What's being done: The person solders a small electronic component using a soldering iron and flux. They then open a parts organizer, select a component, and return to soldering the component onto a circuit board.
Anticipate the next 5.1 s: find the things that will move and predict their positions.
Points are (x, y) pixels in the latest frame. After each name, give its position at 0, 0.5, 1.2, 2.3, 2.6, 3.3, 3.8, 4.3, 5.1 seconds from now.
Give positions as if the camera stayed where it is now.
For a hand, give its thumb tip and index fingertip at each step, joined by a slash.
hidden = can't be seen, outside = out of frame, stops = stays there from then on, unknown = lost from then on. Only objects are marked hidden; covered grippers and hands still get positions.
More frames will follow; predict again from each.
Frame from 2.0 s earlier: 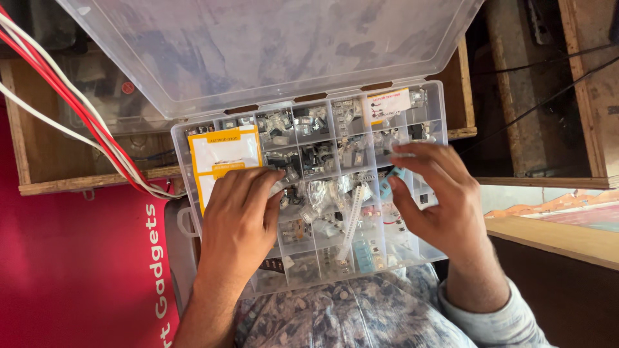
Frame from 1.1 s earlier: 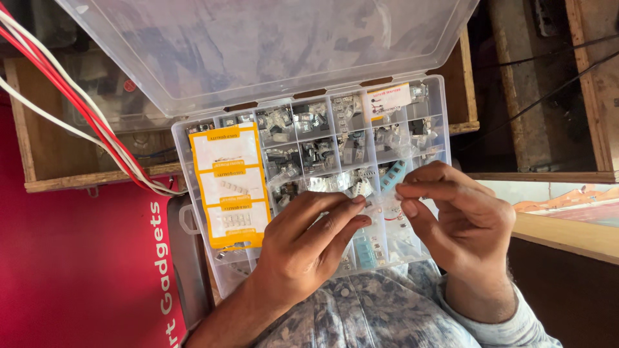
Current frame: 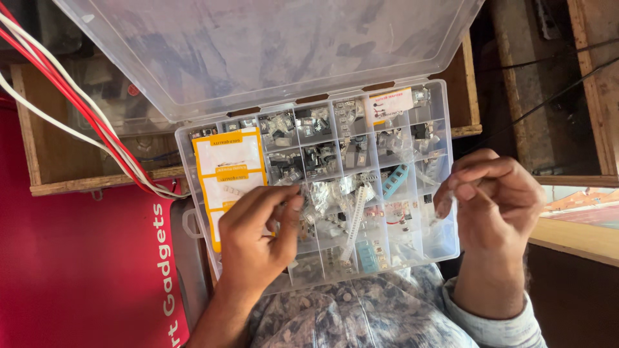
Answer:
left hand: (298, 201)/(294, 188) (258, 187)/(250, 176) (253, 187)/(247, 171) (363, 213)/(367, 184) (356, 211)/(357, 177) (286, 197)/(286, 177) (341, 207)/(330, 176) (334, 201)/(328, 196) (284, 197)/(291, 184)
right hand: (459, 183)/(454, 180) (423, 171)/(423, 163) (402, 166)/(397, 138) (407, 191)/(397, 180) (409, 188)/(402, 178) (443, 163)/(452, 137) (374, 211)/(383, 195) (375, 222)/(385, 206) (364, 217)/(358, 203)

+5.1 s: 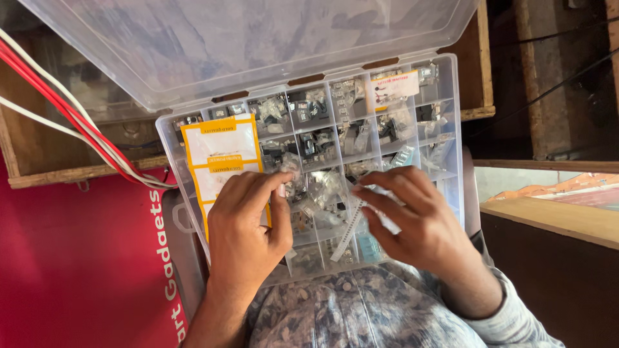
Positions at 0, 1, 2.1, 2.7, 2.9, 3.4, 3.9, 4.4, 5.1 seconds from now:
white perforated component tape: (347, 232) (347, 232) hidden (320, 194) (320, 194) (328, 200) stops
light blue component strip: (368, 246) (368, 246) (368, 246) (368, 246) (368, 246) (368, 246) (368, 246) (368, 247) (344, 265)
left hand: (279, 188)/(286, 174) (280, 221)/(280, 194) (332, 233)/(320, 226) (310, 217)/(302, 210) (309, 214)/(300, 207) (328, 233)/(310, 218) (315, 258)/(326, 238) (327, 255)/(329, 241) (330, 218)/(320, 179)
right hand: (365, 208)/(358, 193) (380, 247)/(371, 240) (399, 219)/(412, 210) (384, 228)/(395, 204) (398, 204)/(424, 173) (406, 238)/(405, 227) (386, 265)/(377, 226) (388, 267)/(378, 232) (412, 222)/(409, 197)

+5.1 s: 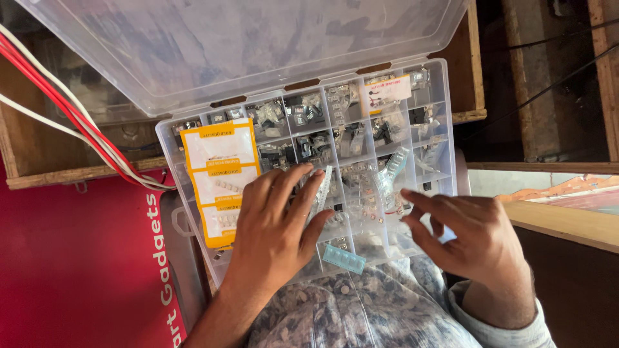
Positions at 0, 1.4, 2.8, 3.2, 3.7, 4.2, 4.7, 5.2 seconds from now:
left hand: (328, 215)/(317, 177) (334, 229)/(325, 213) (335, 229)/(326, 216) (323, 223)/(315, 207) (98, 227)/(78, 184) (92, 223)/(100, 182) (138, 216)/(101, 173) (155, 207)/(126, 172)
right hand: (408, 218)/(405, 193) (398, 133)/(399, 98) (387, 125)/(381, 82) (418, 129)/(422, 91) (573, 122)/(530, 108) (466, 142)/(467, 120) (422, 132)/(430, 119) (511, 112)/(525, 99)

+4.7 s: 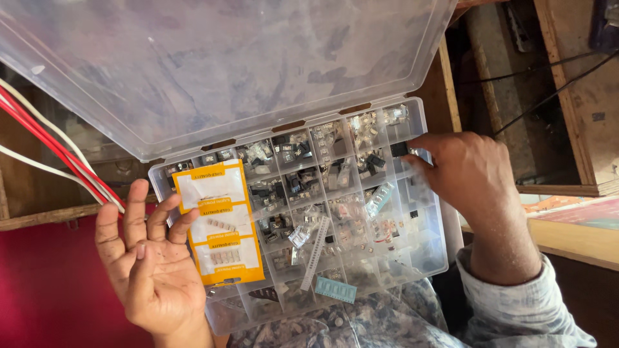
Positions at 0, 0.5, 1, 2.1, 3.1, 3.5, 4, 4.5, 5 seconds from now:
left hand: (145, 248)/(111, 208) (161, 239)/(135, 207) (181, 233)/(164, 210) (323, 242)/(314, 216) (309, 235)/(300, 209) (305, 233)/(296, 211) (284, 231)/(273, 213) (317, 242)/(304, 219) (322, 246)/(309, 233)
right hand: (409, 158)/(415, 146) (486, 140)/(497, 129) (430, 186)/(431, 168) (391, 232)/(386, 217) (362, 203)/(368, 196) (406, 195)/(419, 194) (433, 203)/(425, 193) (340, 244)/(330, 219) (330, 215)/(329, 204)

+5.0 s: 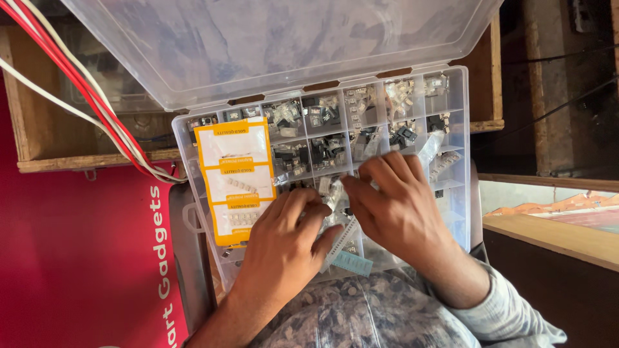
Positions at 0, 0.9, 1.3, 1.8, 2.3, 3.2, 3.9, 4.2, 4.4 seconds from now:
clear plastic parts organizer: (326, 177) (326, 177) (326, 177) (326, 177) (326, 177) (326, 177) (324, 204) (323, 213) (324, 213)
small clear connector packaging: hidden (354, 203) (360, 215) (371, 222) (376, 217) hidden hidden hidden hidden
left hand: (336, 227)/(324, 211) (352, 227)/(340, 189) (346, 213)/(353, 189) (359, 228)/(370, 203) (364, 230)/(372, 206) (323, 198)/(313, 166) (37, 208)/(149, 179) (124, 225)/(158, 198) (182, 244)/(194, 215)
right hand: (348, 195)/(347, 184) (364, 211)/(373, 200) (370, 235)/(370, 217) (378, 221)/(387, 208) (389, 199)/(387, 185) (530, 158)/(464, 156) outside/(599, 38) outside outside

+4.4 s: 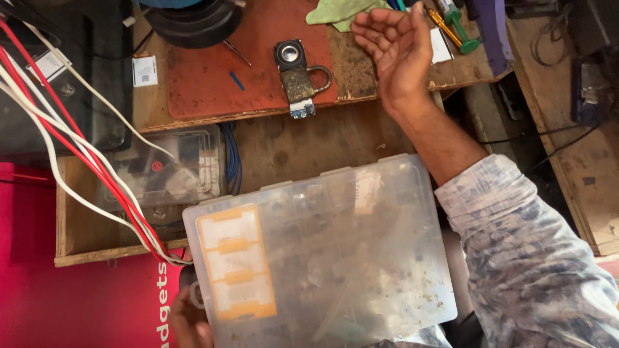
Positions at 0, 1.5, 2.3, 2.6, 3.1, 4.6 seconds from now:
clear plastic parts organizer: (319, 259) (325, 124) (322, 105) stops
metal tweezers: hidden hidden hidden hidden (220, 46) (307, 12)
left hand: (189, 297)/(200, 270) (270, 167)/(245, 150) (245, 46)/(233, 47) (228, 27)/(222, 18) (215, 58)/(206, 52) (298, 16)/(299, 7)
right hand: (425, 9)/(376, 15) (398, 145)/(415, 92) (361, 23)/(358, 13) (355, 28)/(360, 24) (355, 34)/(352, 23) (374, 26)/(361, 26)

